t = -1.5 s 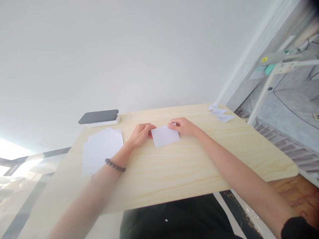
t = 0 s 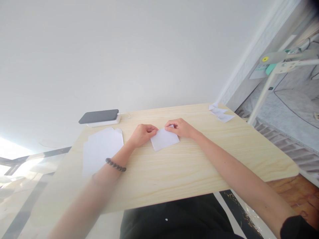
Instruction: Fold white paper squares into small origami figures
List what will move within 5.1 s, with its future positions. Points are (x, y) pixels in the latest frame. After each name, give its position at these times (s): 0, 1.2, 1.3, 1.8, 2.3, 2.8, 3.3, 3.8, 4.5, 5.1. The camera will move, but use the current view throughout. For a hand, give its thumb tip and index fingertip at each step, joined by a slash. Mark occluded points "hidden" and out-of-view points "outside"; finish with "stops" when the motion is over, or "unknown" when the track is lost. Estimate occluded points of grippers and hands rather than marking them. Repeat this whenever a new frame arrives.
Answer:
folded white paper: (164, 138) (167, 138) (166, 138) (159, 142) (169, 137) (162, 139) (158, 137) (160, 141) (164, 139) (161, 136)
right hand: (168, 129)/(166, 131) (171, 128)/(170, 131) (170, 128)/(168, 131) (163, 131)/(161, 134) (172, 127)/(171, 129) (166, 129)/(165, 132) (174, 128)/(174, 131) (164, 131)/(162, 133) (168, 130)/(166, 133) (170, 126)/(170, 130)

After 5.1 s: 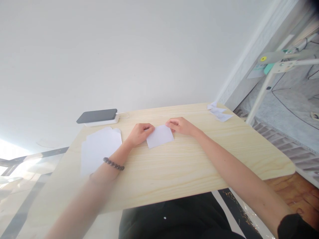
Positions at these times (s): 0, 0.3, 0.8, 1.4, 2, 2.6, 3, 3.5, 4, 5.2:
folded white paper: (160, 135) (162, 134) (161, 133) (159, 134) (160, 134) (159, 135) (160, 135) (160, 137) (161, 139) (163, 146)
left hand: (154, 128)/(154, 134) (152, 129)/(152, 135) (156, 135)/(159, 131) (155, 132)/(159, 127) (154, 133)/(160, 128) (154, 133)/(160, 130) (157, 132)/(159, 130) (158, 131)/(158, 130) (160, 130)/(160, 130) (164, 135)/(164, 139)
right hand: (168, 126)/(169, 129) (167, 125)/(168, 128) (168, 129)/(166, 128) (172, 133)/(162, 131) (171, 133)/(162, 131) (172, 133)/(162, 131) (173, 134)/(165, 134) (173, 135)/(165, 135) (167, 134)/(166, 131) (169, 137)/(170, 141)

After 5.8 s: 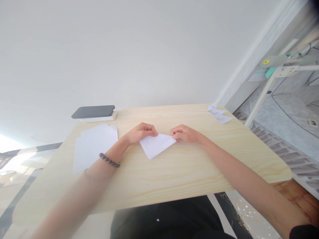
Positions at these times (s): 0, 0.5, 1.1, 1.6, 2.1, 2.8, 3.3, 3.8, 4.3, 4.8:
folded white paper: (157, 144) (161, 148) (161, 148) (158, 146) (159, 148) (158, 146) (153, 141) (151, 135) (153, 136) (154, 139)
left hand: (158, 134)/(156, 138) (159, 138)/(157, 142) (160, 137)/(159, 142) (158, 136)/(154, 142) (159, 138)/(157, 143) (161, 138)/(159, 143) (155, 132)/(154, 138) (153, 126)/(153, 127) (153, 128)/(153, 131) (154, 129)/(154, 132)
right hand: (174, 138)/(177, 141) (167, 140)/(171, 143) (168, 139)/(171, 143) (176, 139)/(179, 143) (167, 139)/(169, 143) (166, 137)/(168, 142) (166, 134)/(168, 138) (161, 127)/(162, 130) (162, 128)/(163, 133) (161, 130)/(162, 134)

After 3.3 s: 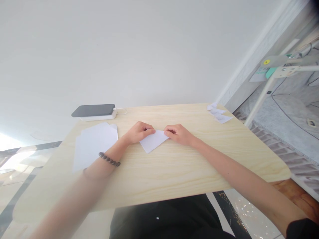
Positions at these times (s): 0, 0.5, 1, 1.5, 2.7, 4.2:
folded white paper: (153, 140) (151, 134) (153, 135) (154, 138) (155, 138) (154, 135)
left hand: (155, 131)/(154, 137) (153, 125)/(153, 126) (153, 127)/(153, 130) (154, 128)/(154, 131) (156, 129)/(154, 135) (152, 126)/(150, 132)
right hand: (166, 133)/(168, 137) (161, 126)/(162, 129) (162, 127)/(163, 132) (161, 129)/(162, 133) (162, 130)/(163, 134) (165, 128)/(167, 132)

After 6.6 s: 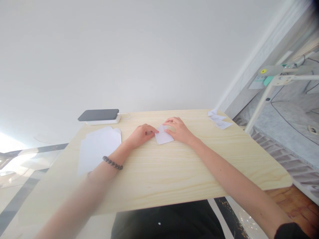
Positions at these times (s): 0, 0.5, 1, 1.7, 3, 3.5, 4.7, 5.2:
folded white paper: (163, 135) (163, 133) (163, 133) (160, 132) (160, 128) stops
left hand: (155, 134)/(159, 134) (155, 136)/(161, 134) (156, 135)/(160, 133) (155, 134)/(156, 130) (156, 134)/(159, 131) (158, 133)/(156, 136) (158, 136)/(155, 140) (156, 133)/(157, 131)
right hand: (167, 131)/(163, 126) (167, 132)/(161, 132) (168, 136)/(162, 131) (167, 137)/(164, 134) (166, 132)/(164, 134) (165, 134)/(163, 134) (166, 130)/(167, 132) (166, 131)/(167, 133)

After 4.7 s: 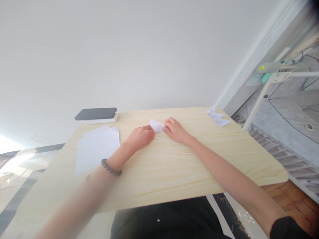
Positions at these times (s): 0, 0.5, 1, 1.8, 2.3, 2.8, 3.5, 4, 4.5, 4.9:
left hand: (156, 135)/(153, 138) (154, 132)/(155, 129) (153, 134)/(158, 134) (154, 136)/(156, 136) (153, 136)/(157, 137) (154, 136)/(155, 139) (153, 136)/(157, 136) (154, 136)/(159, 137) stops

